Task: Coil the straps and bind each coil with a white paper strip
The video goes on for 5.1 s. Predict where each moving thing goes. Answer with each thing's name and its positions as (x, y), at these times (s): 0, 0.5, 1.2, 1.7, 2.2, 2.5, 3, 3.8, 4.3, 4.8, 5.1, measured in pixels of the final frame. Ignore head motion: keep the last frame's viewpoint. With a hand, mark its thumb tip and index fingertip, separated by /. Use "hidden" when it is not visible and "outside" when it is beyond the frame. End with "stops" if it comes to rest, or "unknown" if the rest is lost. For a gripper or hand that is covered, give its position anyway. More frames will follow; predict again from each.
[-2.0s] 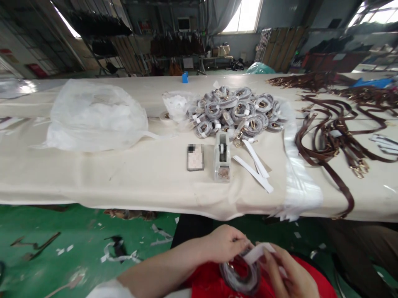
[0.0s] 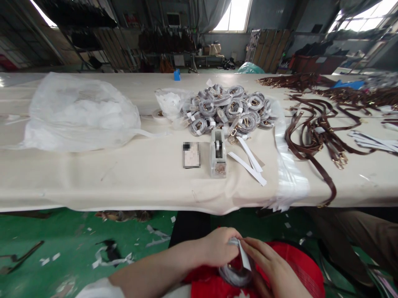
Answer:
coiled strap in clear sleeve: (236, 270) (223, 238) (226, 258) (232, 264) (255, 290) (258, 296) (251, 287) (252, 284) (252, 286) (249, 292) (248, 290)
white paper strip: (244, 255) (236, 253) (226, 250) (232, 247) (250, 287) (253, 293) (252, 292) (250, 290) (250, 292) (249, 295) (245, 288)
piece of clear tape: hidden hidden (225, 177) (247, 212) (264, 250) hidden hidden hidden hidden hidden hidden
left hand: (239, 250)/(244, 249) (239, 244)/(240, 242) (229, 248)/(231, 238) (230, 254)/(233, 246) outside/(259, 297) outside outside outside outside outside outside/(255, 293)
right hand: (257, 274)/(237, 246) (245, 213)/(239, 207) (222, 176)/(224, 183) (247, 215)/(249, 224) (266, 256)/(278, 274) (278, 280)/(279, 292) (267, 279)/(264, 292) (263, 264)/(259, 274) (267, 271)/(259, 288) (260, 281)/(261, 294) (265, 286)/(265, 295)

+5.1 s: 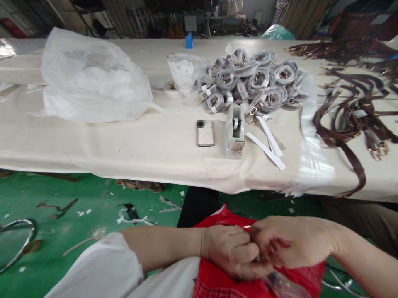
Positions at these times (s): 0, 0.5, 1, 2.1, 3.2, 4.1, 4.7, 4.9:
coiled strap in clear sleeve: (261, 260) (258, 250) (245, 229) (258, 251) (258, 222) (274, 221) (271, 217) (269, 216)
white paper strip: (257, 257) (252, 247) (244, 215) (262, 252) hidden (280, 221) (282, 237) (279, 238)
left hand: (265, 269)/(267, 263) (261, 258)/(266, 255) (242, 218)/(247, 212) (263, 265)/(261, 251) (265, 242)/(258, 237) (281, 225)/(281, 224) (280, 243)/(287, 218) unknown
right hand: (280, 259)/(280, 266) (272, 228)/(274, 240) (284, 209)/(279, 200) (260, 231)/(272, 236) (272, 243)/(271, 239) (318, 234)/(289, 221) (315, 229)/(289, 228) (308, 230)/(287, 233)

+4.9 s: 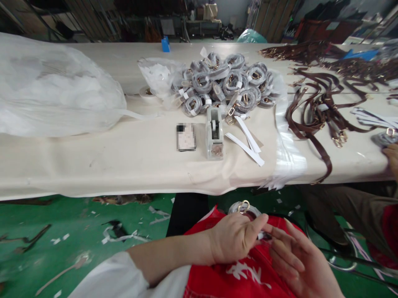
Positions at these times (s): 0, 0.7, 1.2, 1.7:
white paper strip: (260, 235) (257, 231) (255, 229) (253, 222)
right hand: (284, 222)/(266, 229) (277, 228)/(263, 239) (273, 236)/(260, 244) (257, 234)/(256, 249)

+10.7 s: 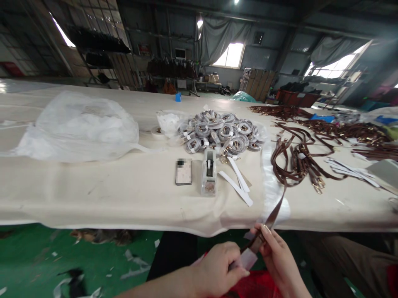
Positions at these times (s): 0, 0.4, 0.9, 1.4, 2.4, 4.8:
brown leather strap with gold buckle: (274, 214) (291, 220) (301, 237) (285, 241) (286, 246) (318, 247)
clear plastic sleeve: (246, 260) (250, 275) (252, 273) (251, 288) (254, 294) (230, 282)
left hand: (248, 277)/(235, 273) outside/(238, 290) (252, 289)/(240, 281) outside/(246, 294) outside (238, 281)/(243, 284)
right hand: (260, 227)/(255, 225) (280, 227)/(274, 220) (254, 253)/(252, 247) (241, 265)/(241, 263) (248, 269)/(247, 268) unknown

